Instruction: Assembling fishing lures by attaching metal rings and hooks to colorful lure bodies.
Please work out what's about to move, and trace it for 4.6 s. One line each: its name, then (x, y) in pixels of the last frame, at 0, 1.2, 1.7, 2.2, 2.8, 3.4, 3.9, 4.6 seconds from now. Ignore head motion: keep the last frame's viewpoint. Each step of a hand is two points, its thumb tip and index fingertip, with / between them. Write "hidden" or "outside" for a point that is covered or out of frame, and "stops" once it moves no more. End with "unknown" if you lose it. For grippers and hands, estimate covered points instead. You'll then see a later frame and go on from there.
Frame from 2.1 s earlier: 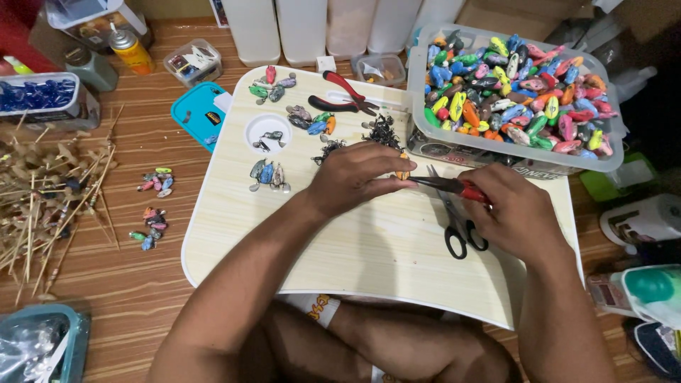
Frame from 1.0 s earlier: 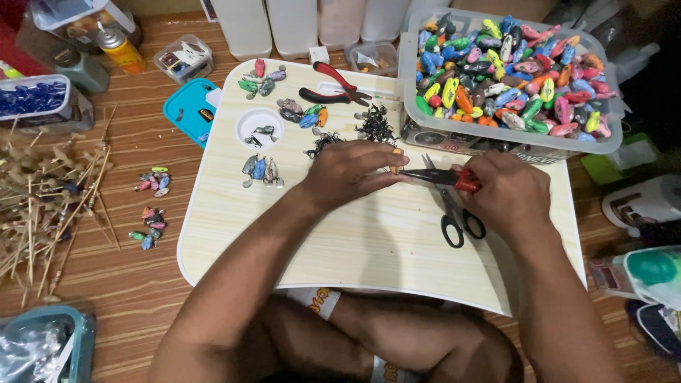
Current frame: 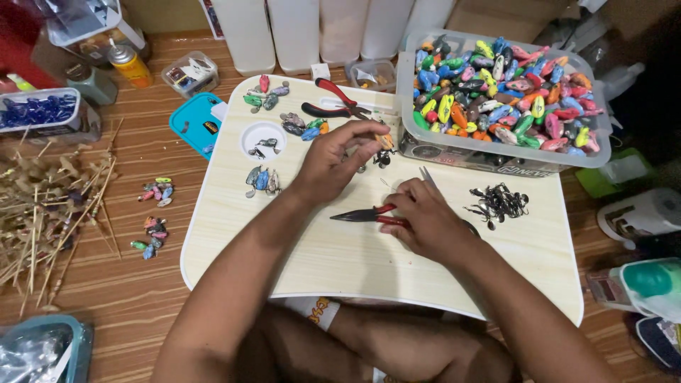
pale orange fishing lure: (385, 139) (406, 168) stops
left hand: (378, 148)/(387, 127) (400, 172)/(410, 158) (392, 166)/(406, 151) (398, 180)/(403, 157) (402, 179)/(407, 161) (398, 177)/(399, 161) (395, 167)/(399, 148) (396, 168)/(403, 151)
right hand: (389, 228)/(386, 203) (411, 178)/(420, 165) (411, 186)/(425, 177) (411, 188)/(423, 174) (413, 182)/(426, 159) (405, 187)/(412, 163) (410, 184)/(420, 166) (412, 182)/(421, 173)

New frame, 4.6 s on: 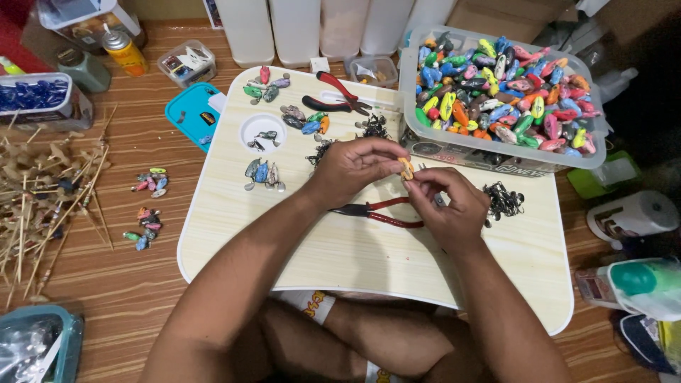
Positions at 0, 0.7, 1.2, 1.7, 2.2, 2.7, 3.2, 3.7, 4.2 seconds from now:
red-handled needle-nose pliers: (368, 211) (368, 211) (368, 211) (372, 213) (435, 182) (438, 187) stops
pale orange fishing lure: (405, 168) (381, 142) (377, 141) (381, 142) (386, 153) (394, 165) (393, 175) stops
left hand: (396, 167)/(403, 150) (354, 118)/(387, 124) (348, 115)/(379, 122) (386, 160)/(388, 125) (391, 165)/(402, 141) (394, 181)/(402, 159) (396, 186)/(397, 172) stops
right hand: (411, 182)/(420, 173) (403, 183)/(410, 174) (400, 183)/(406, 174) (398, 237)/(391, 205) (448, 202)/(433, 181) (433, 200)/(429, 180) (433, 200)/(427, 188) (435, 203)/(432, 193) (436, 191)/(446, 189)

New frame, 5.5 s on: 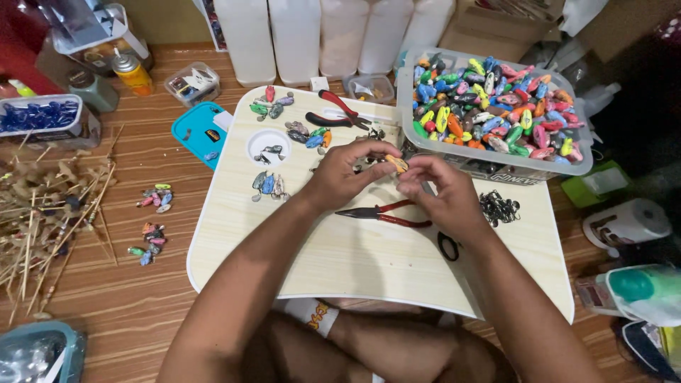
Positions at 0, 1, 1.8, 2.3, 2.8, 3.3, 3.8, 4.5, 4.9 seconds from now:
red-handled needle-nose pliers: (378, 213) (378, 213) (378, 213) (378, 213) (378, 213) (378, 213) (378, 213) (386, 213) (442, 173)
pale orange fishing lure: (397, 164) (402, 170) (404, 171) (405, 174) (406, 173) (395, 163) (389, 160) stops
left hand: (393, 169)/(399, 153) (398, 175)/(407, 160) (392, 170)/(405, 148) (392, 170)/(407, 148) (392, 170)/(408, 150) (398, 183)/(399, 145) (393, 178)/(392, 129) (394, 177)/(399, 139) (390, 168)/(396, 145)
right hand: (397, 190)/(404, 163) (407, 182)/(414, 165) (402, 189)/(417, 178) (402, 190)/(418, 171) (400, 190)/(419, 167) (400, 202)/(408, 177) (401, 235)/(397, 200) (411, 236)/(404, 207) (451, 202)/(446, 212)

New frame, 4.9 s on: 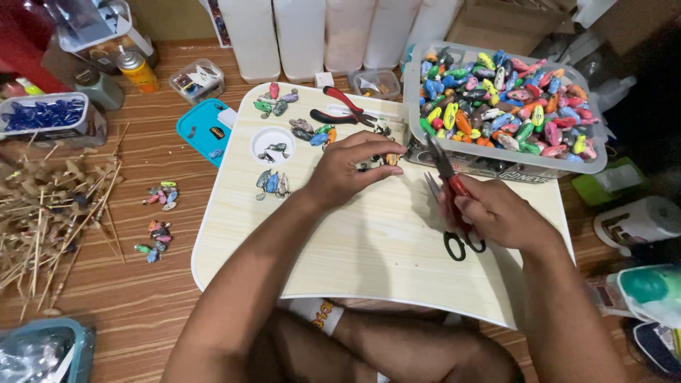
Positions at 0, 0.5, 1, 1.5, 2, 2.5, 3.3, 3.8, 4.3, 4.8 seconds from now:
red-handled needle-nose pliers: (449, 176) (449, 187) (445, 190) (443, 192) (445, 193) (441, 190) (384, 208) stops
pale orange fishing lure: (392, 159) (395, 168) (398, 171) (398, 173) (398, 175) (394, 170) (399, 150) (408, 169) stops
left hand: (397, 170)/(403, 146) (401, 183)/(409, 159) (399, 185)/(406, 167) (400, 186)/(406, 169) (402, 186)/(407, 173) (398, 182)/(403, 166) (393, 156)/(403, 137) (401, 174)/(409, 163) (404, 177)/(413, 161) (404, 178)/(412, 155)
right hand: (458, 204)/(452, 214) (454, 205)/(448, 185) (456, 204)/(448, 190) (455, 206)/(452, 192) (451, 201)/(463, 191) (444, 200)/(456, 184) (396, 220)/(389, 197) (413, 180)/(420, 165) stops

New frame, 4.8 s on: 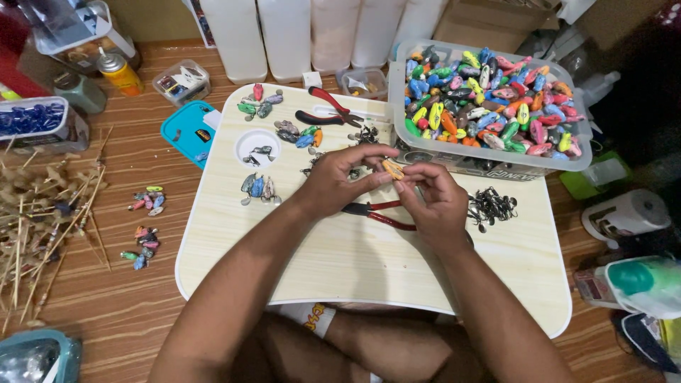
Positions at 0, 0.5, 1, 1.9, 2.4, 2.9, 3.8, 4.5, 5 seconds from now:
pale orange fishing lure: (393, 169) (393, 172) (393, 172) (387, 167) (391, 167) (375, 152) (219, 175) (233, 186) (236, 183)
left hand: (387, 179)/(395, 154) (385, 175)/(396, 159) (385, 177)/(390, 162) (385, 173)/(386, 160) (383, 168)/(389, 153) (364, 145)/(378, 134) (231, 179)/(232, 162) (243, 178)/(238, 169) (328, 159)/(331, 149)

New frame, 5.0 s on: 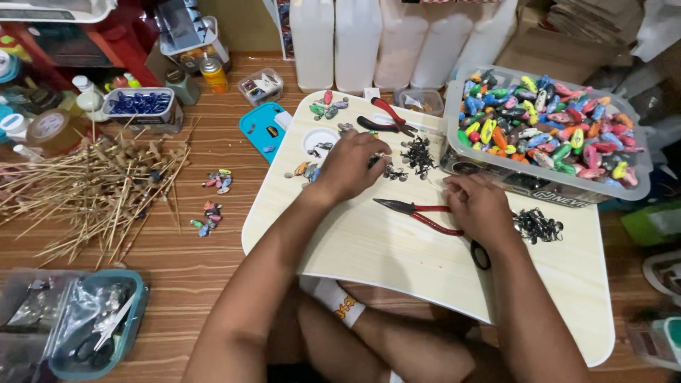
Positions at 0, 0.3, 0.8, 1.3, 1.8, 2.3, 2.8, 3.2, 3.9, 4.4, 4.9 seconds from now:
small black fishing hook: hidden hidden hidden (431, 158) (427, 151) (428, 149) (441, 159) (451, 166) stops
left hand: (384, 161)/(388, 153) (414, 160)/(414, 157) (429, 176)/(426, 172) (434, 157)/(432, 154) (421, 159)/(421, 160) (421, 146)/(426, 150) (432, 149)/(436, 151) (441, 161)/(447, 161) (443, 164)/(447, 163) (445, 163)/(451, 159) (442, 172)/(445, 154)
right hand: (451, 198)/(447, 185) (436, 199)/(438, 187) (435, 198)/(438, 196) (458, 176)/(452, 170) (460, 179)/(451, 170) (457, 181)/(451, 171) (451, 180)/(455, 163) (456, 181)/(458, 172) (458, 177)/(458, 177) stops

